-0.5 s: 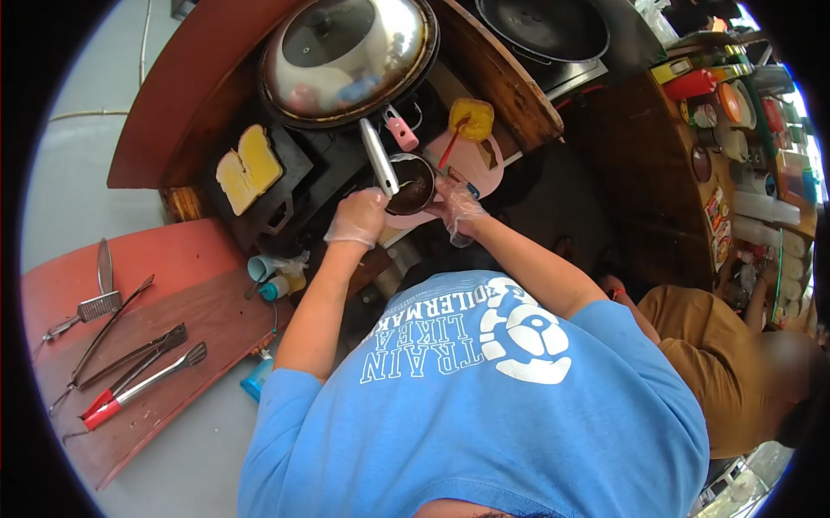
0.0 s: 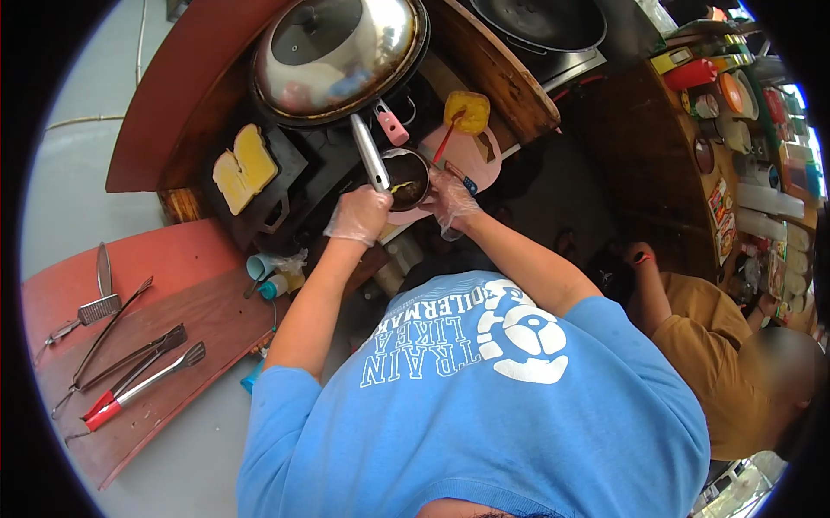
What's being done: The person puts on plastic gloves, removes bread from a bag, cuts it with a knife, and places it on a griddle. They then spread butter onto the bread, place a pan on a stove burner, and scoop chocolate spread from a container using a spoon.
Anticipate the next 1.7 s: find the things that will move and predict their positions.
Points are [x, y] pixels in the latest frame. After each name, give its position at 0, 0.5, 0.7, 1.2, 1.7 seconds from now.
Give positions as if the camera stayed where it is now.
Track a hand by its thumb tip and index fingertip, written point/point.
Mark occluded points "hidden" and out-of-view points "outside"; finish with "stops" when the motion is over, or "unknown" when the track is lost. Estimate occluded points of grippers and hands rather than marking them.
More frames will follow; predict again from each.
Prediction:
round container of chocolate spread: [402, 180] [399, 185] [396, 189] [393, 194] [376, 200]
small yellow spoon: [398, 186] [396, 184] [391, 200] [374, 194] [367, 203]
left hand: [381, 191]/[377, 194] [372, 190]/[372, 194] [378, 201]/[375, 204] [360, 204]/[358, 205] [348, 205]/[351, 212]
right hand: [428, 168]/[421, 167] [427, 169]/[414, 161] [424, 172]/[411, 162] [423, 178]/[407, 167] [404, 184]/[394, 181]

